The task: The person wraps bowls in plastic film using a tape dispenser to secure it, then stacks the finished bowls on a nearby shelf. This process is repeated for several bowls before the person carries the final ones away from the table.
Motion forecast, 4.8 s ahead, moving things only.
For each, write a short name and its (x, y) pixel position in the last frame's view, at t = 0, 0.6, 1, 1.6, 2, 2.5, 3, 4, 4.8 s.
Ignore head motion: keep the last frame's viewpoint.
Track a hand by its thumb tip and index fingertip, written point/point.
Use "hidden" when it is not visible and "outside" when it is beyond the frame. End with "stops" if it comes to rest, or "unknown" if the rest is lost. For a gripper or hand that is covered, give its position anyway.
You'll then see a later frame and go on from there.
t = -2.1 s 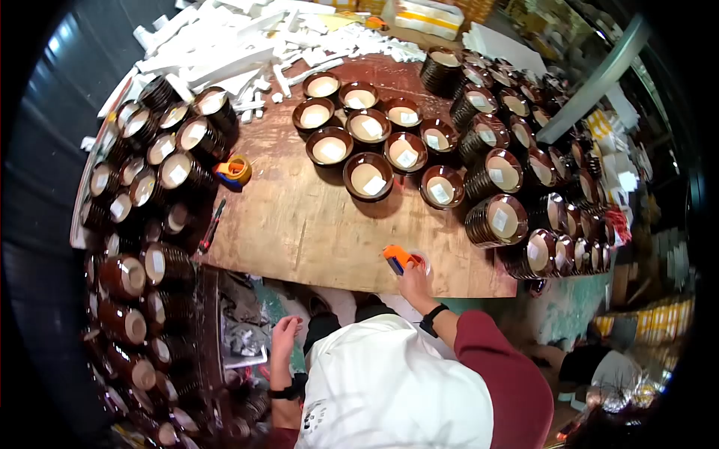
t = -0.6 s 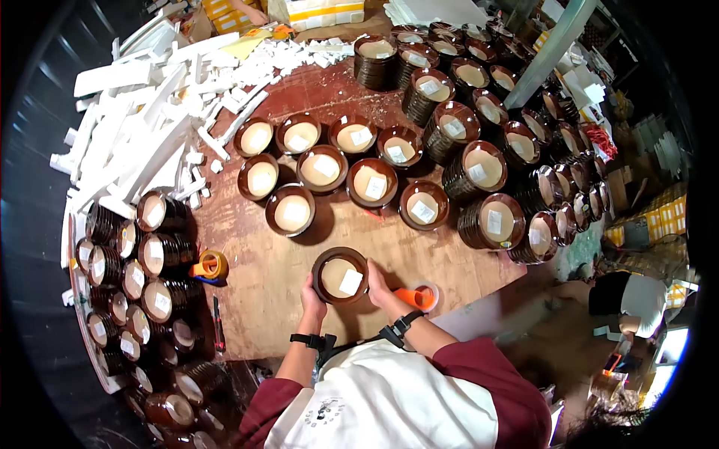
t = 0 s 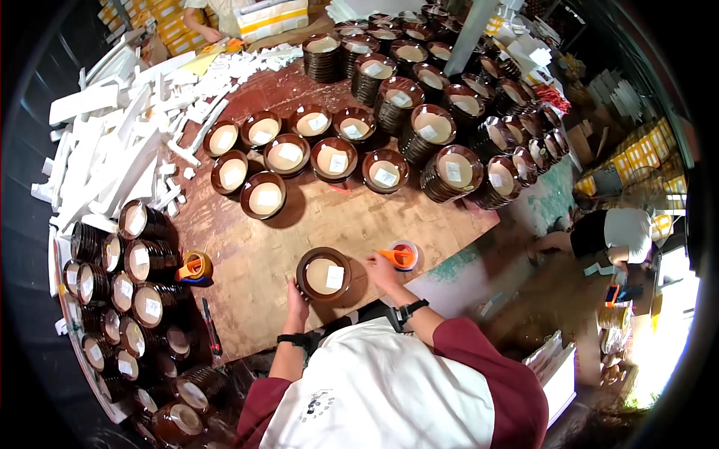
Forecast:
orange and blue tape dispenser: (399, 256) (386, 260) (358, 277) (331, 271) (335, 271) (337, 263) (346, 260) (376, 257) (369, 255)
left hand: (293, 279)/(305, 277) (270, 295)/(276, 293) (315, 265)/(327, 263) (296, 261)/(301, 266) (272, 282)/(276, 285) (298, 279)/(301, 287) (289, 273)/(297, 273) (352, 283)/(339, 246) (352, 280)/(339, 248)
right hand: (364, 260)/(368, 257) (388, 272)/(396, 260) (371, 288)/(360, 261) (334, 270)/(331, 270) (322, 272)/(345, 269) (326, 265)/(349, 261) (336, 259)/(355, 259) (380, 255)/(379, 253) (368, 254)/(374, 248)

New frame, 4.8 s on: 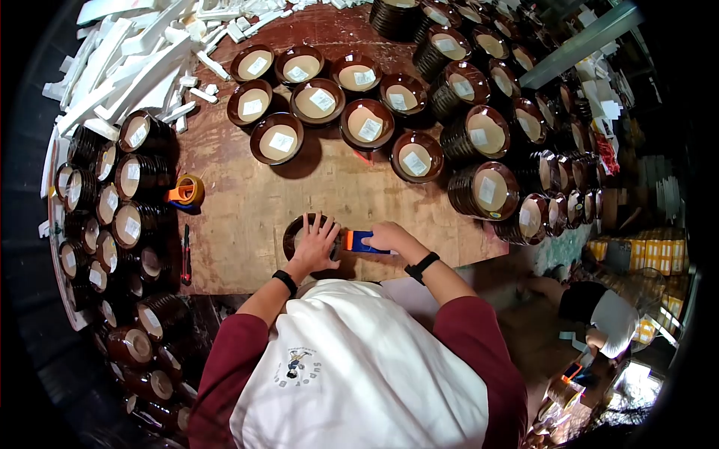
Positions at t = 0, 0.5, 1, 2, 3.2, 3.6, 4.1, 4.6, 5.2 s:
orange and blue tape dispenser: (366, 241) (378, 240) (362, 232) (446, 289) (326, 293) (324, 272) (288, 270) (303, 258) (334, 254)
short stack of brown glazed bowls: (311, 241) (314, 240) (326, 239) (323, 247) (311, 249) stops
left hand: (338, 263)/(337, 225) (339, 262)/(339, 225) (344, 260)/(345, 223) (349, 228)/(333, 227) (282, 280)/(293, 286) (237, 248)/(241, 251) (275, 245)/(279, 252) (293, 240)/(292, 245) (271, 240)/(291, 242)
right hand: (365, 242)/(374, 236) (381, 240)/(388, 237) (374, 238)/(375, 237) (458, 297)/(448, 288) (338, 299)/(333, 288) (330, 275)/(340, 268) (282, 271)/(307, 269) (301, 258)/(323, 257) (333, 252)/(348, 253)

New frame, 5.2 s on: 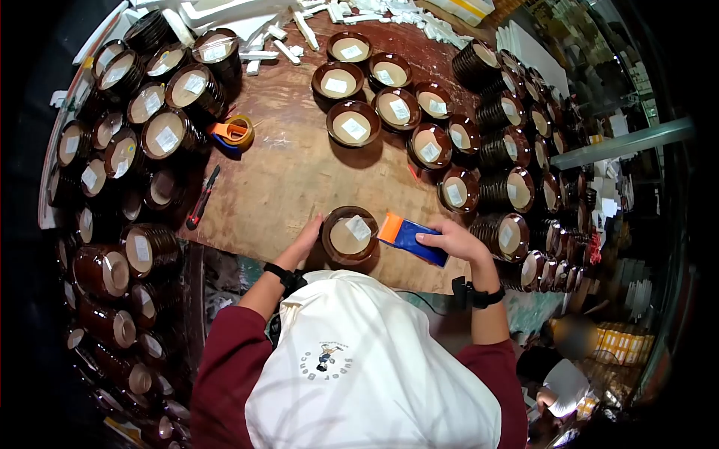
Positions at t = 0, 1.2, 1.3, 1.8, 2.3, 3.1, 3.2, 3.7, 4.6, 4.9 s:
orange and blue tape dispenser: (412, 239) (418, 266) (417, 265) (416, 254) (418, 245) (398, 255) (400, 245) (399, 246) (387, 244) (365, 242)
short stack of brown glazed bowls: (351, 236) (351, 236) (351, 236) (353, 233) (359, 222) (377, 189) (373, 190) (392, 195) (392, 197) (391, 188)
left hand: (320, 213)/(335, 222) (319, 224)/(322, 233) (324, 225)/(320, 226) (375, 262)/(389, 223) (367, 252)/(380, 222) (397, 173)/(375, 185) (388, 166)/(371, 181) (393, 201)/(410, 179) (387, 198)/(394, 176) (391, 198)/(399, 170)
right hand: (419, 237)/(421, 243) (424, 266)/(420, 268) (423, 266)/(419, 266) (421, 255)/(421, 251) (423, 242)/(414, 246) (414, 245)/(406, 250) (415, 241)/(408, 244) (416, 237)/(405, 240) (397, 231)/(385, 237) (372, 227)/(365, 231)

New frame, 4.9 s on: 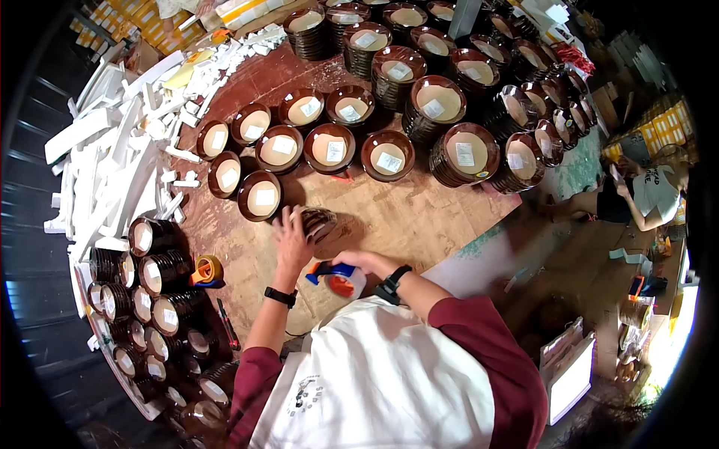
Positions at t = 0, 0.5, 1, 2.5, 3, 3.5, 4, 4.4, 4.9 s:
orange and blue tape dispenser: (337, 278) (371, 274) (381, 268) (418, 269) (413, 271) (441, 302) (467, 319) (521, 317) (559, 298)
short stack of brown glazed bowls: (313, 227) (306, 224) (307, 233) (282, 255) (274, 253) (267, 283) (358, 300) (470, 295) (556, 242)
left hand: (315, 238)/(299, 214) (312, 221)/(305, 203) (329, 230)/(328, 218) (264, 250)/(261, 237) (263, 269)/(257, 258) (265, 306)/(265, 302) (347, 326)/(358, 309) (461, 303)/(467, 296) (560, 236)/(555, 224)
right hand: (332, 263)/(331, 270) (366, 259)/(365, 270) (378, 255)/(374, 262) (427, 258)/(419, 260) (423, 259)/(415, 259) (451, 293)/(442, 293) (479, 313)/(470, 312) (529, 312)/(521, 314) (567, 297)/(561, 294)

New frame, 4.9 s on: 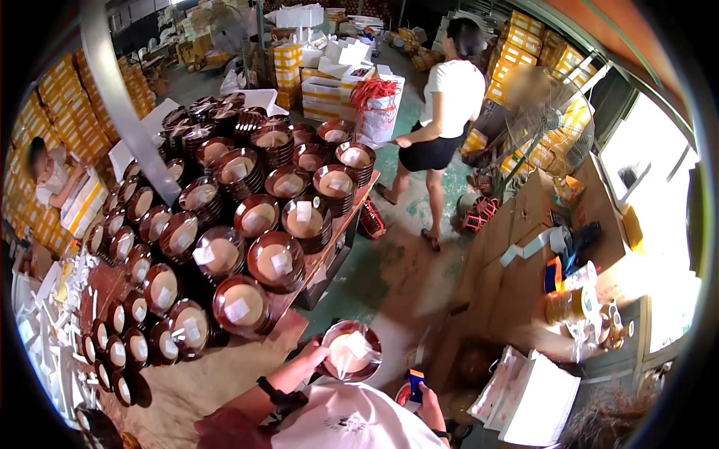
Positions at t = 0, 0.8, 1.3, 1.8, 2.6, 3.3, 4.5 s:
orange and blue tape dispenser: (412, 391) (463, 220) (450, 148) (426, 110) (316, 72) (282, 74) (276, 78)
short stack of brown glazed bowls: (351, 351) (407, 188) (414, 116) (364, 83) (275, 69) (225, 97) (227, 93)
left hand: (328, 357)/(329, 340) (397, 193)/(391, 189) (414, 122)/(411, 120) (366, 87)/(357, 88) (287, 71)/(281, 70) (235, 94)/(233, 98) (259, 76)/(257, 81)
right hand: (423, 383)/(413, 385) (469, 212)/(463, 215) (455, 147)/(450, 146) (428, 103)/(424, 108) (314, 69)/(315, 72) (280, 70)/(280, 74) (272, 75)/(273, 79)

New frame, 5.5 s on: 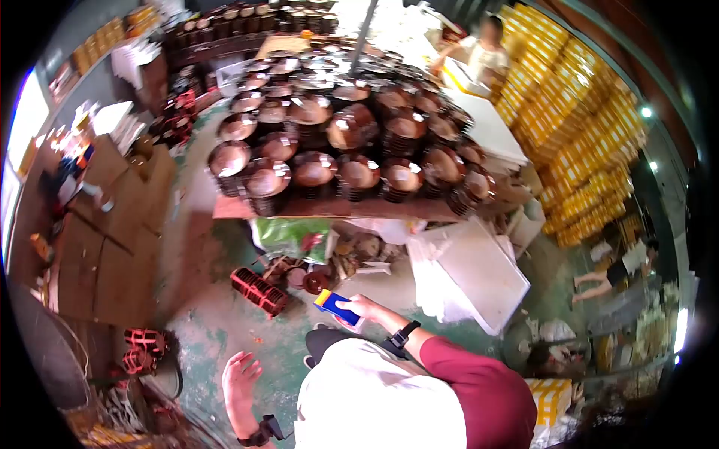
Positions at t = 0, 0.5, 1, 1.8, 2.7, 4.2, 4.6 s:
orange and blue tape dispenser: (338, 309) (190, 267) (150, 165) (215, 78) (264, 58) (273, 50) (273, 50)
short stack of brown glazed bowls: hidden hidden hidden (302, 62) (302, 62) (279, 43) (278, 44)
left hand: (235, 363)/(241, 354) (131, 339)/(137, 335) (113, 197)/(117, 200) (168, 71)/(171, 73) (242, 30)/(243, 32) (287, 40)/(289, 43) (289, 44)/(286, 48)
right hand: (337, 304)/(340, 315) (190, 263)/(195, 274) (153, 161)/(154, 171) (214, 78)/(218, 83) (260, 63)/(263, 63) (275, 47)/(277, 52) (284, 45)/(282, 49)

